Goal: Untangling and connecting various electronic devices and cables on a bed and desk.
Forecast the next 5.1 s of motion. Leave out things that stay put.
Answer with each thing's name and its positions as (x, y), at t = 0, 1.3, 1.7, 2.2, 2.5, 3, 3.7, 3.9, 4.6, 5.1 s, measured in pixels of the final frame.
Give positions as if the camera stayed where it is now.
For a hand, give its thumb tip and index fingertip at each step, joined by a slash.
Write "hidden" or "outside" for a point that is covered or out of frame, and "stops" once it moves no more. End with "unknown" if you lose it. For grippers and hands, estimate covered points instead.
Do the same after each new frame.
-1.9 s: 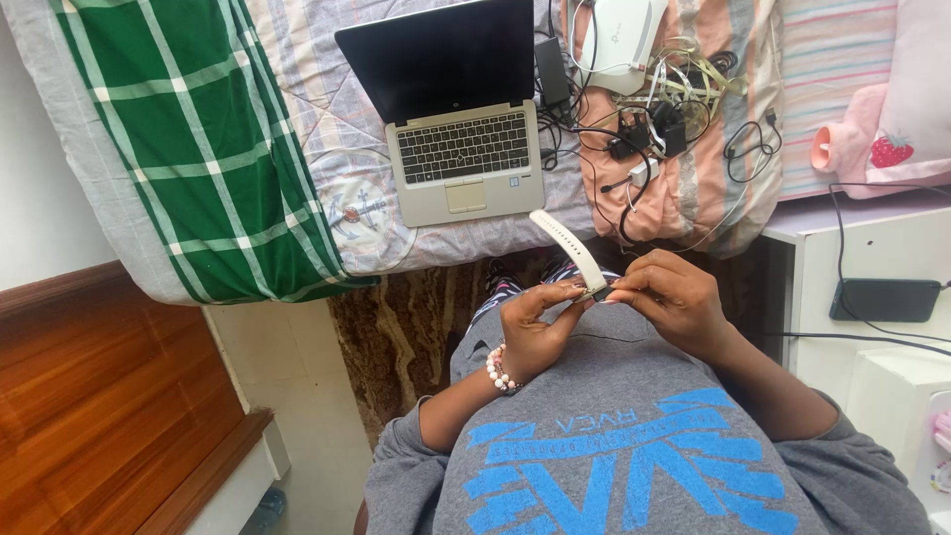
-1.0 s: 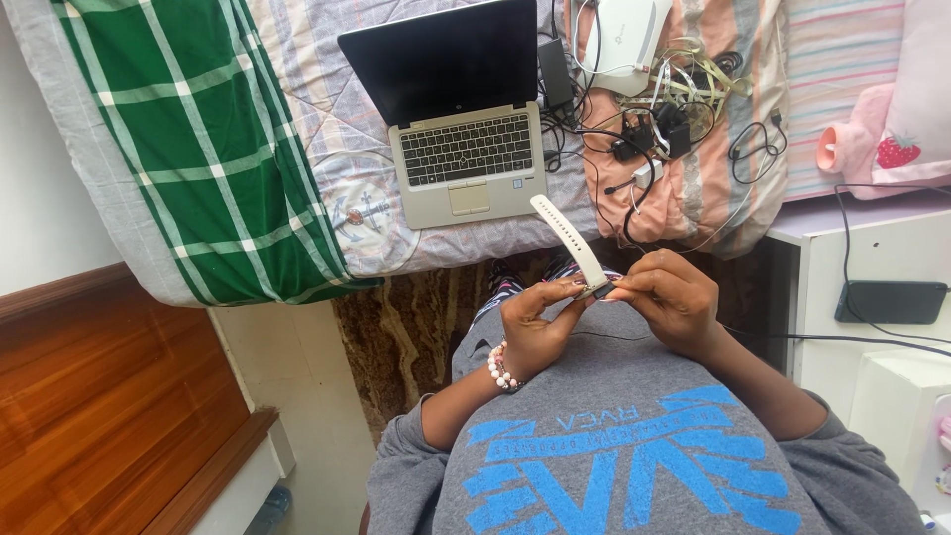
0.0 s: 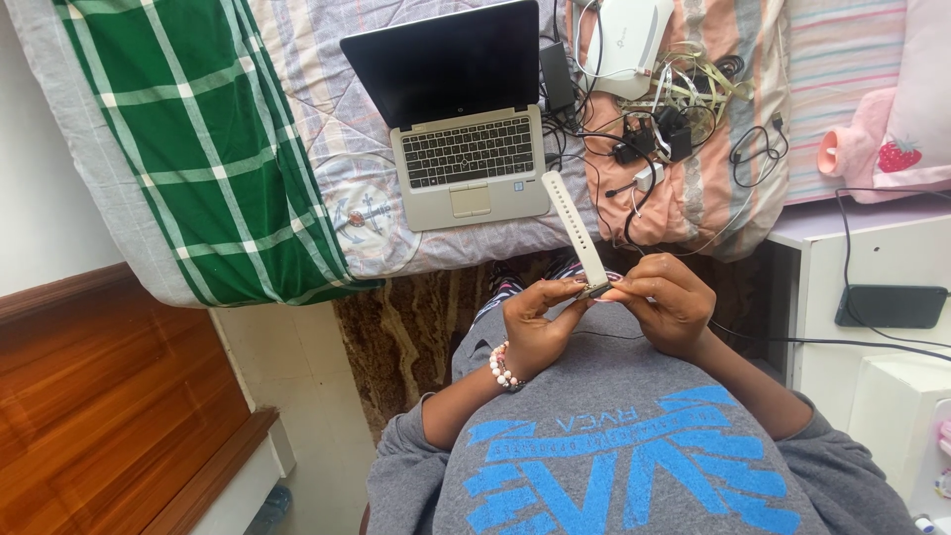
smartwatch with white strap: (599, 288) (546, 243) (544, 266) (558, 290) (559, 292) (563, 296) (556, 281) (560, 275) (557, 273) (554, 269)
thin black watch charging cable: (612, 336) (583, 228) (582, 273) (596, 348) (596, 354) (597, 362) (594, 359) (600, 245) (613, 229) (607, 224)
left hand: (589, 305)/(579, 288) (501, 205)/(542, 225) (496, 212)/(558, 235) (506, 239)/(561, 265) (512, 247)/(558, 268) (515, 251)/(559, 272) (507, 238)/(548, 259) (518, 240)/(546, 254) (512, 232)/(548, 254) (507, 231)/(544, 250)
right hand: (601, 299)/(617, 284) (586, 262)/(579, 266) (579, 280)/(574, 275) (580, 299)/(578, 292) (579, 304)/(582, 296) (583, 313)/(582, 301) (574, 322)/(574, 291) (563, 319)/(579, 272) (579, 290)/(572, 276) (575, 284)/(571, 271)

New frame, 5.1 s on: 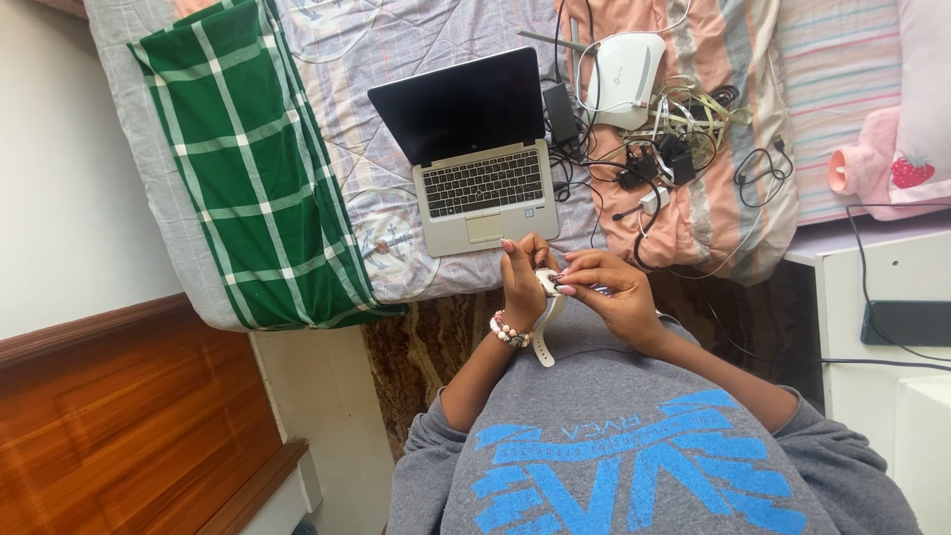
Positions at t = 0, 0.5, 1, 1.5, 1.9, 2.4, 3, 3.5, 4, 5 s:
smartwatch with white strap: (547, 281) (547, 282) (551, 283) (551, 282) (546, 269) (548, 262) (560, 234) (558, 235) (560, 237) (497, 264)
thin black watch charging cable: (593, 238) (592, 239) (592, 241) (592, 240) (584, 260) (583, 239) (592, 221) (589, 214) (594, 217) (562, 244)
left hand: (501, 245)/(539, 265) (502, 246)/(540, 266) (506, 245)/(543, 268) (504, 245)/(540, 268) (506, 235)/(530, 256) (568, 214)/(541, 240) (544, 233)/(563, 225) (545, 237)/(555, 226) (545, 238)/(556, 227) (482, 263)/(500, 257)
right hand: (567, 294)/(562, 282) (566, 295)/(562, 281) (571, 290)/(564, 280) (569, 291)/(564, 280) (576, 293)/(593, 248) (573, 276)/(554, 255) (578, 258)/(562, 234) (560, 268)/(567, 224) (564, 263)/(565, 228) (552, 188)/(552, 178)

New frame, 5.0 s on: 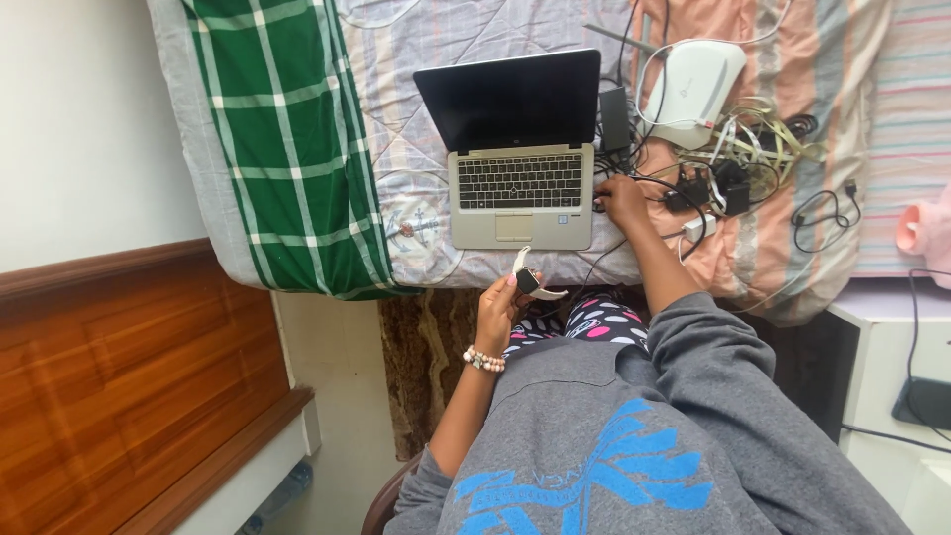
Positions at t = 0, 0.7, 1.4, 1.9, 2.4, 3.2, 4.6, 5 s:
smartwatch with white strap: (526, 279) (523, 257) (513, 256) (500, 248) (504, 235) (520, 209) (513, 223) (506, 214)
thin black watch charging cable: (596, 265) (598, 269) (599, 265) (591, 255) (542, 262) (547, 241) (542, 264) (537, 255)
left hand: (510, 277)/(530, 272) (513, 252)/(524, 250) (502, 251)/(513, 247) (487, 244)/(498, 236) (490, 233)/(504, 227) (506, 215)/(517, 209) (500, 227)/(509, 226) (490, 218)/(503, 213)
right hand: (595, 200)/(596, 189) (597, 196)/(606, 194) (597, 203)/(601, 189) (600, 185)/(604, 195) (603, 165)/(604, 180) (496, 152)/(482, 145) (603, 148)/(595, 133) (610, 166)/(610, 177)

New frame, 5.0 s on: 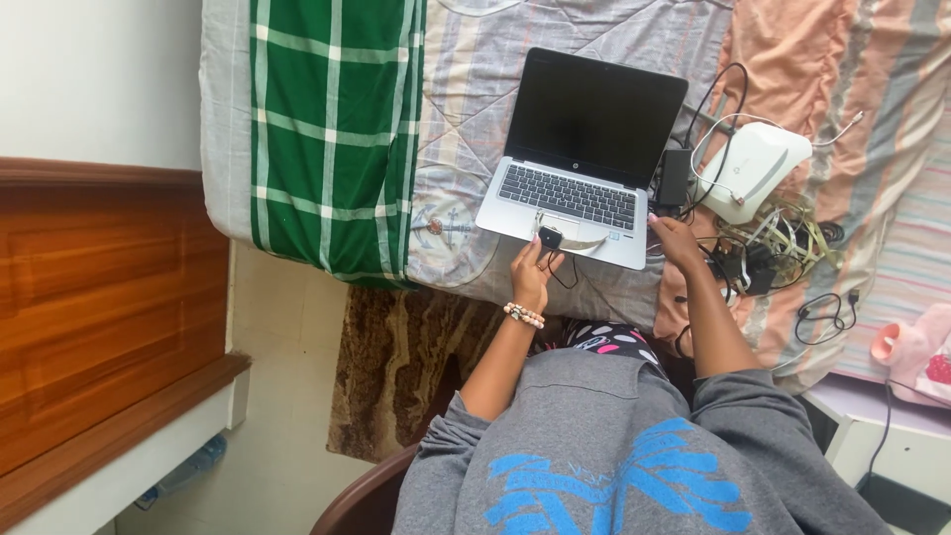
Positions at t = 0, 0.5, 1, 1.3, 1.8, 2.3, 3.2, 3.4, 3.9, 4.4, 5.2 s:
smartwatch with white strap: (550, 238) (549, 238) (547, 242) (564, 248) (591, 264) (628, 281) (694, 295) (700, 297) (732, 311) (667, 283) (570, 227)
thin black watch charging cable: (571, 285) (571, 288) (562, 286) (559, 286) (625, 296) (658, 310) (685, 335) (689, 337) (705, 344) (670, 328) (586, 253)
left hand: (534, 238)/(546, 235) (534, 238)/(544, 236) (534, 245)/(536, 242) (547, 247)/(560, 243) (579, 254)/(591, 258) (617, 270)/(626, 272) (685, 283)/(691, 285) (692, 286)/(698, 289) (722, 300)/(733, 295) (639, 250)/(659, 237) (535, 219)/(533, 219)
right hand: (650, 216)/(645, 226) (643, 218)/(640, 232) (641, 221)/(639, 232) (637, 225)/(633, 234) (637, 236)/(643, 235) (665, 278)/(661, 274) (697, 299)/(689, 293) (700, 298)/(691, 293) (745, 342)/(741, 316) (680, 309)/(673, 290) (615, 239)/(623, 230)

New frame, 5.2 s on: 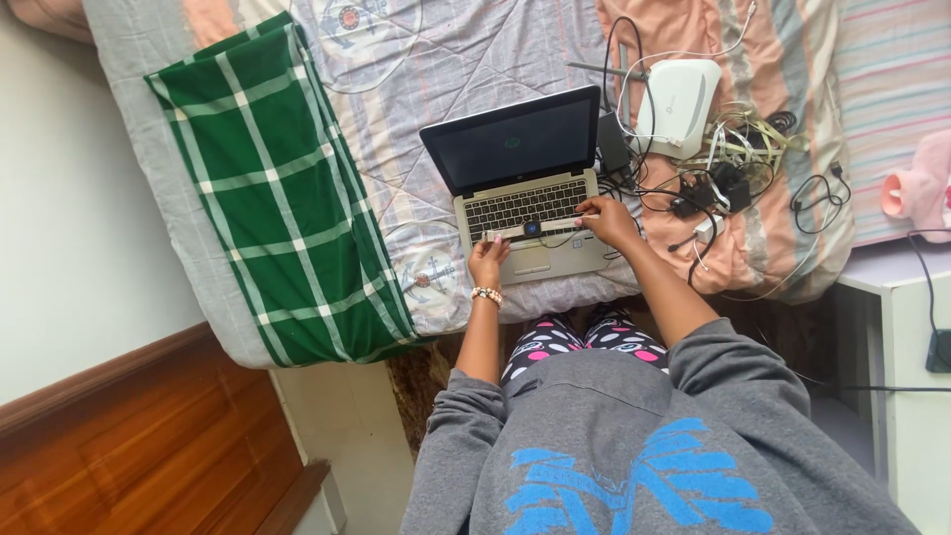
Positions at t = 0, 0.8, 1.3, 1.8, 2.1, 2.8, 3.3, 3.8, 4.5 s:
black headphone USB cable: (932, 312) (932, 312) (932, 312) (932, 312) (932, 312) (932, 312) (932, 312) (917, 299) (948, 322)
left hand: (498, 236)/(497, 236) (475, 248)/(447, 250) (549, 185)/(537, 162) (635, 191)/(620, 164) (750, 229)/(746, 203) (780, 286)/(780, 274) (852, 308)/(850, 297) (926, 315)/(931, 308) (917, 295)/(908, 249)
right hand: (576, 222)/(579, 210) (616, 235)/(618, 227) (621, 261)/(620, 259) (749, 314)/(741, 307) (821, 333)/(812, 323) (872, 386)/(866, 375) outside/(945, 340) outside outside

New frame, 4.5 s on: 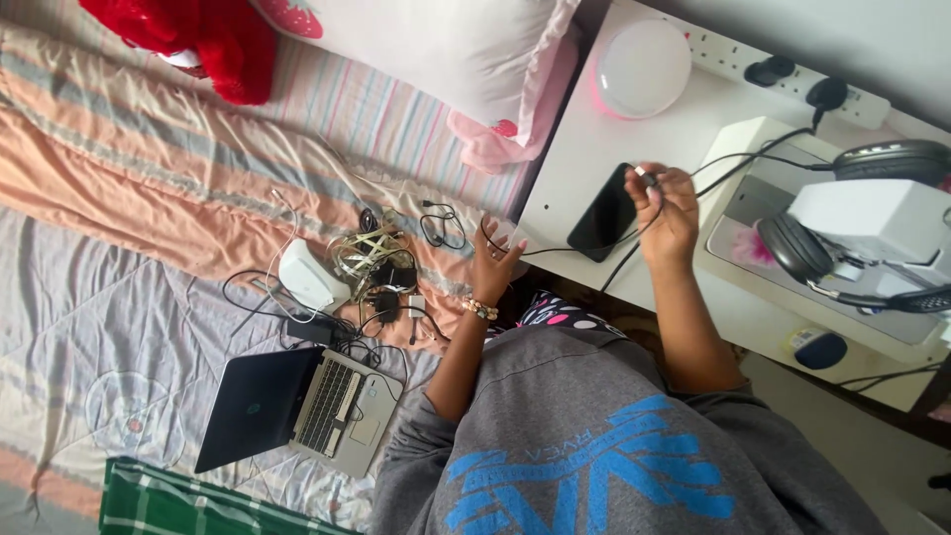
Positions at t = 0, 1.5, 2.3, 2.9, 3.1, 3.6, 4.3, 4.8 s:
grey over-ear headphones: (862, 223) (873, 222) (671, 154) (517, 180) (501, 172) (457, 154) (435, 153) (445, 157)
black headphone USB cable: (542, 250) (502, 212) (503, 226) (461, 286) (457, 281) (470, 258) (479, 247) (480, 257)
left hand: (522, 241)/(490, 218) (427, 198)/(445, 193) (385, 212)/(389, 186) (445, 218)/(465, 189) (440, 216)/(457, 189) (452, 211)/(450, 177) (444, 202)/(439, 165) (457, 209)/(449, 171)
right hand: (658, 191)/(661, 175) outside (832, 119)/(792, 116) (567, 110)/(544, 100) (546, 101)/(526, 90) (540, 149)/(539, 126) (487, 227)/(487, 226) (485, 230)/(486, 223)

